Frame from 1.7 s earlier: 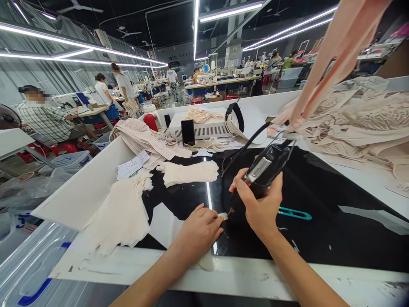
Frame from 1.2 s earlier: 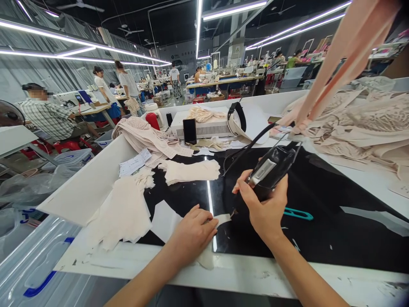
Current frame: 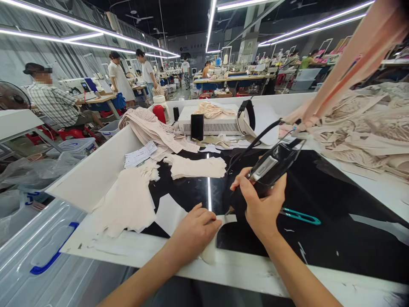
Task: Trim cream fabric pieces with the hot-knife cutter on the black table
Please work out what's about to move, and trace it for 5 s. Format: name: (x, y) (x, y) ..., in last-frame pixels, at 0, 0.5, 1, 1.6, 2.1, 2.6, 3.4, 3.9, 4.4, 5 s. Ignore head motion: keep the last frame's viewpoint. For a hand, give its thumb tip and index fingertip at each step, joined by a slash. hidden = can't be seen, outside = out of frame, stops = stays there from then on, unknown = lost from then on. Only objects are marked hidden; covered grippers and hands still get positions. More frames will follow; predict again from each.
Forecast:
black hot-knife cutter: (268, 171) (275, 173) (274, 178) (280, 179) (283, 187) (286, 196) (289, 203) (286, 205) (284, 206) (262, 180)
cream fabric piece: (211, 237) (211, 238) (210, 238) (210, 236) (214, 229) (207, 224) (201, 219) (204, 229) (201, 223) (202, 222)
left hand: (216, 225)/(221, 226) (215, 225)/(221, 226) (215, 225)/(220, 227) (214, 226)/(220, 220) (210, 226)/(215, 221) (208, 223)/(213, 223) (213, 236)/(214, 227) (221, 245)/(215, 234) (224, 259)/(223, 231) (223, 263)/(223, 233)
right hand: (238, 175)/(255, 174) (245, 175)/(264, 173) (241, 183)/(261, 176) (247, 182)/(270, 184) unknown

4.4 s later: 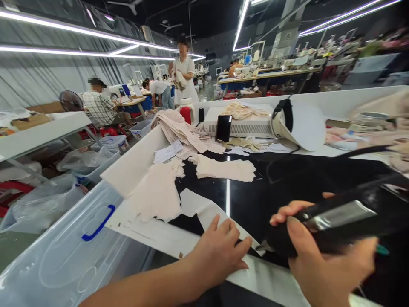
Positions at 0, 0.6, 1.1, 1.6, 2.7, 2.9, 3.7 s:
black hot-knife cutter: (340, 222) (309, 188) (308, 190) (309, 189) (305, 190) (305, 190) (314, 192)
right hand: (278, 212)/(325, 201) (265, 186)/(290, 185) (262, 187)/(287, 184) (262, 187)/(287, 186) (259, 188)/(286, 186) (259, 189)/(285, 188) (266, 190)/(293, 184)

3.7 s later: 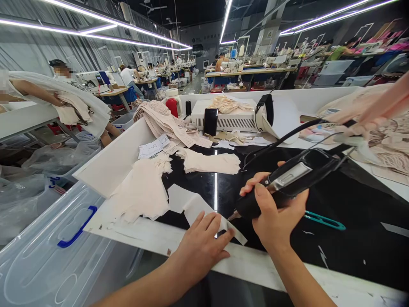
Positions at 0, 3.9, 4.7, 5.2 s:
black hot-knife cutter: (291, 181) (305, 188) (304, 192) (306, 195)
cream fabric piece: (208, 214) (218, 215) (216, 209) (215, 209)
left hand: (229, 256)/(233, 229) (208, 217)/(212, 217) (224, 227)/(230, 230) (227, 230)/(232, 231)
right hand: (249, 181)/(273, 175) (265, 188)/(300, 176) (257, 188)/(288, 181) (259, 192)/(289, 184)

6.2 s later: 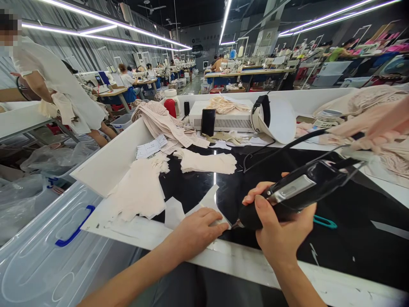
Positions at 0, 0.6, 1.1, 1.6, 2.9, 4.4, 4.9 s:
black hot-knife cutter: (293, 193) (288, 186) (283, 181) (273, 176) (287, 184) hidden hidden
cream fabric piece: (210, 208) (211, 208) (213, 208) (212, 208) (216, 219) hidden hidden
right hand: (250, 190)/(278, 186) (249, 185)/(274, 180) (244, 180)/(267, 179) (240, 175)/(261, 176) (245, 182)/(274, 171) unknown

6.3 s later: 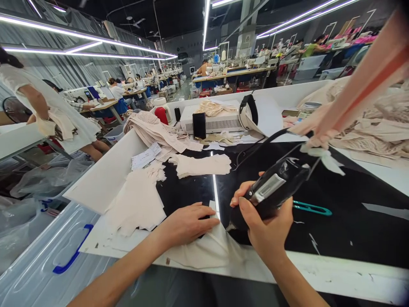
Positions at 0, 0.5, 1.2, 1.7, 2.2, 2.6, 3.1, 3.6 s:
black hot-knife cutter: (272, 190) (268, 192) (268, 190) (270, 188) (264, 184) (262, 181) (258, 177) (254, 174)
left hand: (210, 228)/(218, 223) (211, 233)/(215, 225) (212, 236)/(219, 228) (213, 242)/(222, 232) (215, 243)/(223, 233) stops
right hand: (234, 196)/(256, 187) (234, 195)/(255, 187) (233, 195)/(254, 189) (235, 192)/(255, 186) (231, 190)/(248, 184) (229, 186)/(250, 182) (227, 181)/(247, 179) (226, 179)/(244, 177)

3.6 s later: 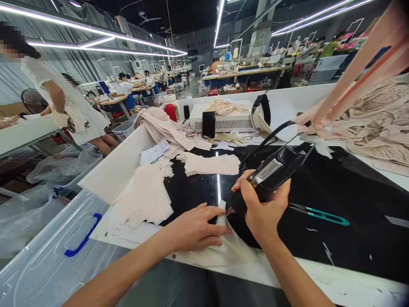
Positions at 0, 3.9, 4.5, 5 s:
black hot-knife cutter: (268, 176) hidden hidden (303, 162)
cream fabric piece: (224, 247) hidden (245, 284) outside

